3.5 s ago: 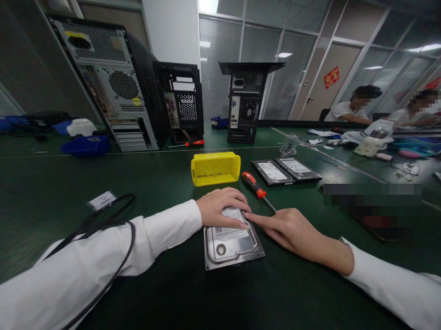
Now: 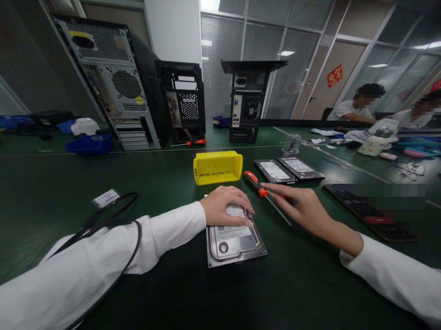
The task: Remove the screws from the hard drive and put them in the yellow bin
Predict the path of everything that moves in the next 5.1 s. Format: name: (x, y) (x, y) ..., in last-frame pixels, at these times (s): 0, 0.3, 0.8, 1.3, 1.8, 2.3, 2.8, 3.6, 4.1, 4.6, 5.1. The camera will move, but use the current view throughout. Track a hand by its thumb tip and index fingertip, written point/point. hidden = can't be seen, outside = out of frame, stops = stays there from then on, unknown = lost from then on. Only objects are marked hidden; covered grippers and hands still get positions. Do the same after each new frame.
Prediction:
red and black screwdriver: (260, 190) (260, 190) (280, 139) (261, 161) (260, 162) (258, 165) (259, 163) (260, 164) (261, 165) (266, 160) (265, 162)
left hand: (250, 228)/(255, 216) (253, 227)/(257, 216) (250, 222)/(257, 216) (253, 221)/(258, 217) (256, 220)/(257, 219) (257, 219)/(255, 218) (260, 220)/(255, 219) (260, 220)/(256, 219) (259, 218)/(256, 218) (257, 219)/(256, 219) (247, 216)/(255, 216)
right hand: (274, 195)/(262, 184) (249, 184)/(254, 172) (279, 125)/(269, 110) (259, 149)/(258, 129) (260, 153)/(260, 129) (257, 158)/(261, 128) (258, 155)/(261, 127) (256, 159)/(262, 126) (254, 164)/(270, 110) (261, 154)/(280, 109) (260, 155)/(278, 113)

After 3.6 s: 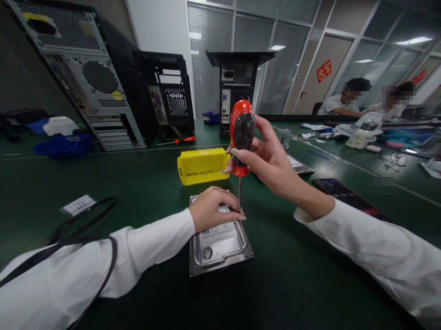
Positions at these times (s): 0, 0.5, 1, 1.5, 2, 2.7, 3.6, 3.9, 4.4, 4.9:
red and black screwdriver: (240, 162) (240, 164) (247, 158) (246, 160) (250, 157) (247, 161) (261, 155) (285, 171) (277, 185) (268, 169)
left hand: (247, 221)/(244, 220) (246, 219)/(244, 218) (244, 220)/(243, 220) (234, 218)/(242, 217) (240, 220)/(244, 220) (245, 221)/(239, 218) (228, 219)/(232, 215) (239, 244)/(247, 241) (239, 236)/(245, 237) (191, 271)/(185, 278)
right hand: (236, 157)/(242, 119) (233, 163)/(248, 100) (241, 151)/(261, 99) (240, 153)/(259, 104) (243, 149)/(261, 99) (241, 153)/(259, 105) (259, 148)/(286, 99) (284, 167)/(313, 116) (275, 178)/(292, 138) (265, 162)/(286, 115)

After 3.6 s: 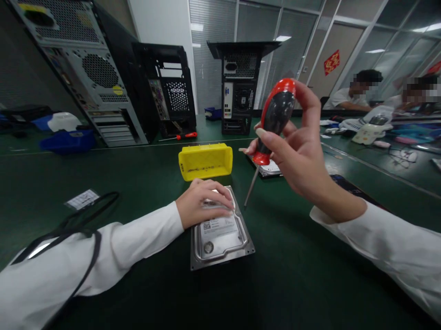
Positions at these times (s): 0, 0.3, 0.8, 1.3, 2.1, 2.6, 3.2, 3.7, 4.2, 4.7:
red and black screwdriver: (265, 148) (290, 165) (281, 181) (272, 163) (208, 182) (205, 185) (206, 184) (208, 183) (201, 186) (201, 174)
silver hard drive: (220, 228) (220, 228) (220, 228) (220, 228) (220, 228) (220, 228) (220, 228) (220, 228) (216, 226) (218, 212)
left hand: (230, 215)/(234, 211) (241, 240)/(249, 236) (241, 231)/(247, 233) (192, 266)/(187, 273) (202, 267)/(192, 267) (203, 269)/(188, 268) (202, 274)/(189, 264) (203, 276)/(190, 262) (202, 278)/(193, 263) (210, 250)/(197, 243)
right hand: (263, 140)/(292, 87) (289, 161)/(322, 105) (279, 172)/(298, 131) (269, 155)/(293, 105) (196, 173)/(218, 107) (198, 174)/(222, 115) (198, 169)/(224, 115) (198, 167)/(224, 118) (192, 173)/(218, 117) (193, 162)/(217, 105)

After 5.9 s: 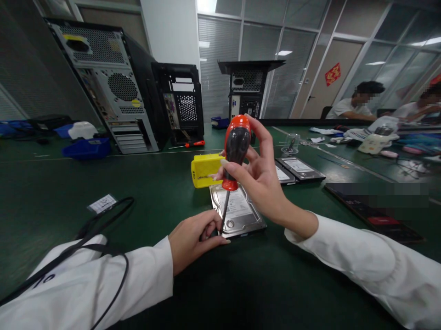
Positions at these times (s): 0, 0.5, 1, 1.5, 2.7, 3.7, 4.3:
red and black screwdriver: (231, 175) (231, 176) (229, 178) (229, 179) (220, 181) (220, 185) (217, 181)
left hand: (226, 241)/(215, 236) (228, 241)/(217, 235) (227, 242)/(220, 236) (228, 244)/(221, 237) (226, 244)/(221, 237) (227, 243)/(223, 237) (227, 244)/(224, 238)
right hand: (225, 167)/(247, 119) (224, 167)/(246, 118) (223, 171)/(238, 127) (223, 172)/(234, 129) (209, 182)/(215, 122) (210, 186)/(208, 125) (211, 150)/(202, 138)

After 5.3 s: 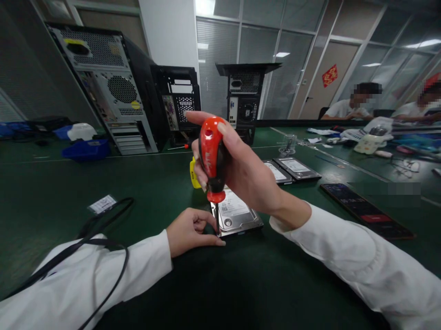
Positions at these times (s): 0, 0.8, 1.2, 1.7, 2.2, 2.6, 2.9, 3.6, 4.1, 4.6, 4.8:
red and black screwdriver: (216, 184) (221, 185) (217, 185) (219, 185) (217, 183) (217, 183) (217, 183) (217, 177) (227, 171) (209, 178) (207, 181)
right hand: (215, 131)/(190, 119) (208, 140)/(208, 129) (221, 120)/(191, 130) (217, 122)/(199, 125) (209, 137)/(196, 129) (199, 147)/(195, 128) (202, 145)/(195, 126) (211, 129)/(190, 125) (205, 137)/(205, 134) (194, 133)/(167, 113) (187, 143)/(162, 116)

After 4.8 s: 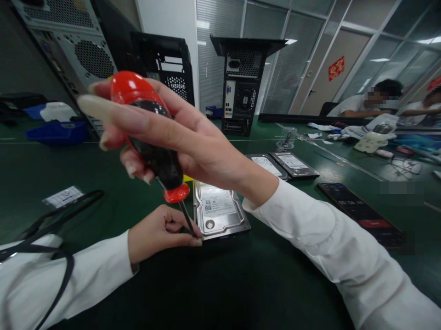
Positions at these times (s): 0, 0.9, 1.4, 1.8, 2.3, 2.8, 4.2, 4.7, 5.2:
red and black screwdriver: (171, 177) (165, 181) stops
right hand: (120, 114)/(88, 70) (123, 112)/(92, 88) (117, 118)/(77, 83) (103, 105)/(82, 85) unknown

